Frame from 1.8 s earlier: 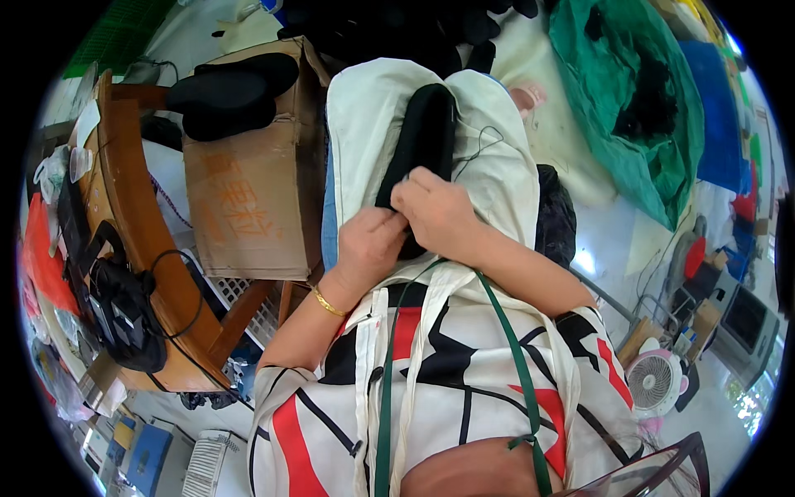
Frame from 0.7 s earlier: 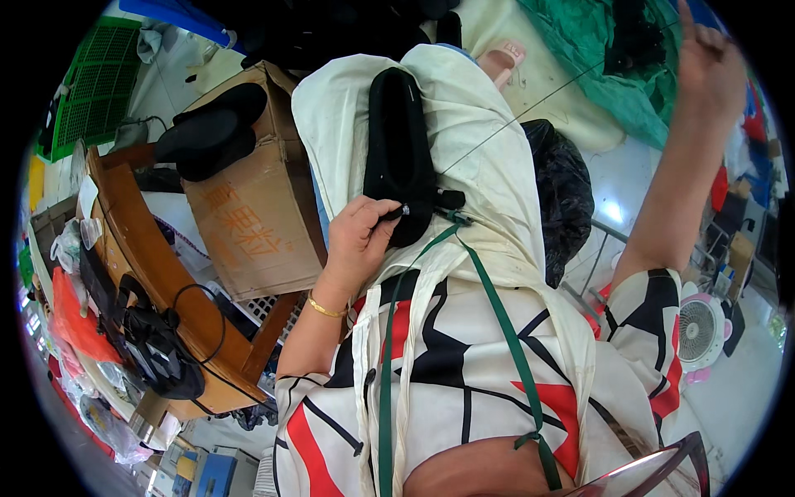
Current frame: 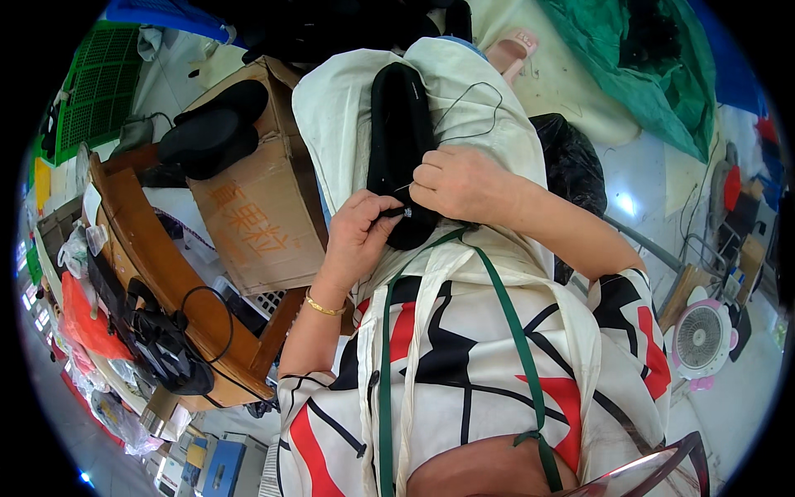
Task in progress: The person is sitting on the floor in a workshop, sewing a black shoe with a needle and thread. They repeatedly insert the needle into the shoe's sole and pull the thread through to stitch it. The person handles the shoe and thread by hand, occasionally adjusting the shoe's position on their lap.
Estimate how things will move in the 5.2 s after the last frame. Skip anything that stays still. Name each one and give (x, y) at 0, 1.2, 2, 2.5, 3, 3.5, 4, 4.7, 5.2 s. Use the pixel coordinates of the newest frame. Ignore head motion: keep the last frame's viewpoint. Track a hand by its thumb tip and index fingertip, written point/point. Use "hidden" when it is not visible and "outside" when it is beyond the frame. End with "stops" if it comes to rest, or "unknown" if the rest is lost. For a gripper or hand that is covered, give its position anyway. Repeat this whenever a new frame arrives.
black fabric shoe: (401, 152) (368, 127) (367, 171) (362, 171) (361, 170) (370, 168) stops
needle with black thread: (405, 186) (463, 132) (374, 111) (343, 142) (364, 156) (324, 136) (366, 160) (471, 171) (608, 181)
left hand: (393, 218)/(397, 205) (328, 202)/(311, 195) (322, 156)/(313, 162) (338, 168)/(322, 163) (330, 154)/(320, 156) (351, 154)/(324, 129) (339, 154)/(328, 128) (344, 139)/(320, 136) (320, 133)/(309, 140)
right hand: (432, 200)/(432, 194) (464, 130)/(471, 132) (385, 120)/(385, 110) (355, 151)/(348, 137) (367, 161)/(382, 148) (349, 105)/(349, 123) (388, 140)/(395, 165) (478, 185)/(477, 173) (609, 174)/(605, 171)

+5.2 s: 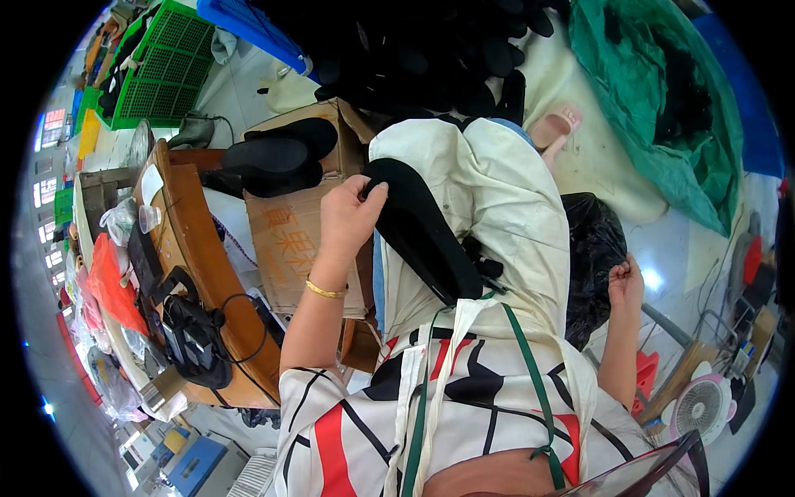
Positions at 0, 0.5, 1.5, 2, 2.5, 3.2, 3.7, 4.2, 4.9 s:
needle with black thread: (627, 258) (450, 192) (394, 204) (397, 201) (397, 202) (389, 188) (427, 170) (512, 123) (399, 169)
left hand: (384, 188)/(373, 191) (380, 193)/(372, 206) (383, 195)/(380, 208) (381, 195)/(380, 206) (381, 194)/(381, 202) (387, 195)/(387, 202) (391, 191)/(386, 205) (402, 200)/(383, 204) (399, 207)/(393, 184)
right hand: (629, 252)/(626, 249) (454, 198)/(448, 200) (408, 215)/(412, 209) (413, 209)/(415, 204) (414, 209)/(414, 204) (400, 188)/(403, 186) (435, 156)/(436, 163) (526, 134)/(521, 117) (412, 139)/(403, 153)

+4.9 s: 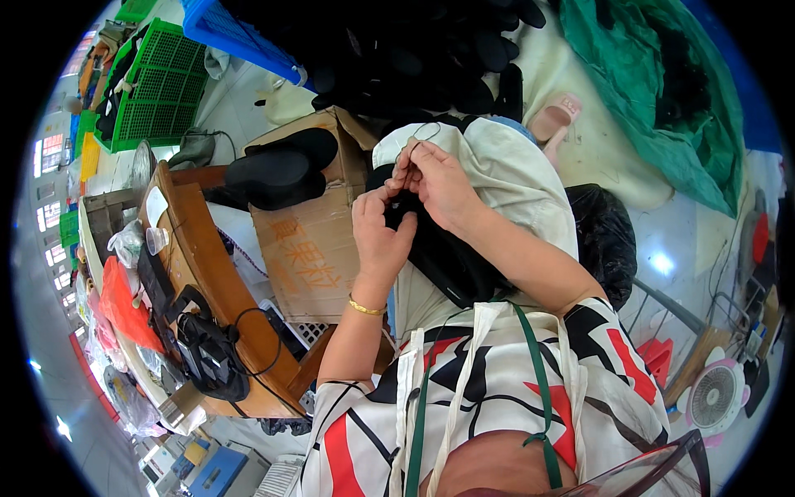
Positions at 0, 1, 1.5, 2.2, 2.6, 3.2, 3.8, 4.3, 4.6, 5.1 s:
black fabric shoe: (435, 242) (450, 222) (450, 222) (472, 221) (476, 222) (443, 260) stops
needle with black thread: (400, 178) (446, 199) (452, 185) (486, 164) (490, 180) (477, 219) (498, 253) (481, 216) (468, 205) (500, 194)
left hand: (403, 214)/(396, 192) (398, 144)/(390, 159) (401, 172)/(386, 153) (452, 183)/(467, 163) (473, 184)/(472, 159) (455, 201)/(464, 184) (475, 220)/(462, 222) (457, 218)/(451, 222) (454, 209)/(450, 211) (450, 208)/(450, 212)
right hand: (411, 146)/(403, 161) (471, 165)/(470, 183) (475, 156)/(473, 170) (522, 142)/(514, 153) (516, 157)/(507, 170) (486, 214)/(479, 226) (513, 253)/(521, 250) (506, 222)/(505, 218) (481, 209)/(482, 208) (517, 188)/(516, 193)

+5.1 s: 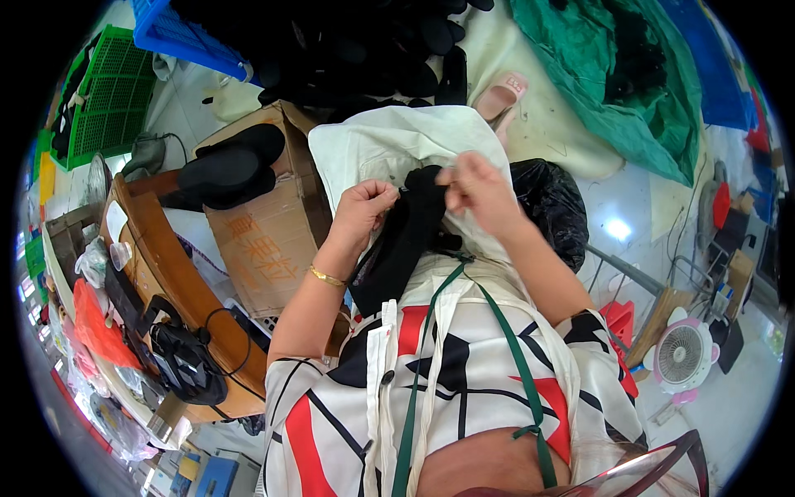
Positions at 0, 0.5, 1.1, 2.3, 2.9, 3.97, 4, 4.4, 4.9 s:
needle with black thread: (443, 175) (599, 191) (636, 211) (411, 185) (569, 123) (691, 127) (670, 122) (444, 185) (461, 242)
left hand: (396, 192)/(396, 196) (402, 191)/(393, 198) (410, 188)/(397, 175) (399, 187)/(398, 194) (406, 189)/(404, 192) (416, 188)/(413, 190) (414, 187)/(411, 189) (408, 183)/(405, 190) (409, 183)/(408, 189)
right hand: (461, 169)/(459, 173) (614, 192)/(612, 195) (642, 205)/(645, 206) (428, 187)/(427, 186) (581, 120)/(577, 120) (710, 129)/(709, 124) (680, 118)/(681, 111) (462, 196)/(460, 192) (468, 258)/(469, 251)

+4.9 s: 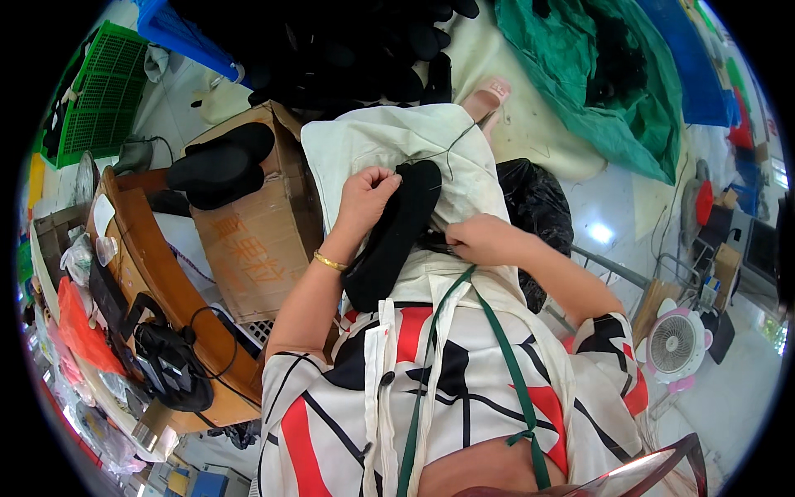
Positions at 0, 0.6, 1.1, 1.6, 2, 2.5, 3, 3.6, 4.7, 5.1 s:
black fabric shoe: (394, 235) (393, 237) (391, 239) (394, 234) (392, 234) (369, 168) (357, 179) (361, 181) (591, 32) (576, 36)
needle with black thread: (450, 236) (423, 175) (417, 177) (441, 181) (471, 148) (431, 140) (431, 153) (412, 152) (596, 101) (434, 194)
small thread snips: (443, 242) (418, 182) (416, 185) (436, 224) (442, 234) stops
left hand: (397, 179)/(396, 185) (397, 179)/(397, 183) (397, 179)/(397, 183) (405, 189)/(403, 182) (408, 211)/(391, 214) (385, 195)/(373, 197) (376, 195)/(363, 191) (372, 184)/(368, 181) (368, 170)/(370, 161) (437, 201)/(440, 152)
right hand: (458, 251)/(458, 244) (421, 190)/(439, 183) (414, 192)/(430, 184) (444, 198)/(451, 193) (474, 156)/(470, 153) (427, 146)/(441, 158) (423, 164)/(434, 160) (411, 165)/(415, 157) (608, 102)/(586, 94) (455, 200)/(445, 209)

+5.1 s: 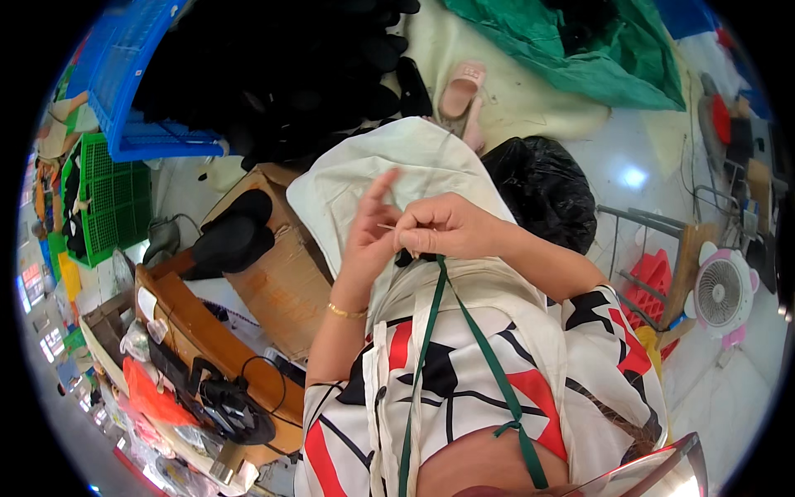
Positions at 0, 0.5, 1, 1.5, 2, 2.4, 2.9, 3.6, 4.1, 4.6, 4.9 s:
black fabric shoe: outside (481, 13) stops
needle with black thread: (390, 227) (563, 118) (553, 134) (387, 213) (388, 213) (388, 213) (405, 200) (391, 247) (394, 260) stops
black bow with rhinestone: (405, 257) (405, 257) (406, 243) (381, 237) (369, 234) (373, 232) (374, 241) (387, 257) (393, 269) stops
left hand: (405, 227)/(395, 180) (365, 220)/(372, 225) (402, 257)/(390, 258) (373, 254)/(378, 241) (351, 228)/(374, 236) (364, 232)/(377, 233) (374, 247)/(371, 233) (381, 265)/(379, 250) (390, 275)/(385, 260) (396, 279)/(392, 265) (396, 278)/(390, 265)
right hand: (410, 227)/(407, 237) (588, 109)/(584, 112) (571, 121)/(567, 123) (391, 230)/(389, 225) (387, 223)/(386, 225) (389, 223)/(387, 221) (405, 216)/(398, 213) (413, 248)/(398, 248) (410, 259)/(400, 260) (412, 264)/(406, 266) (408, 265)/(401, 259)

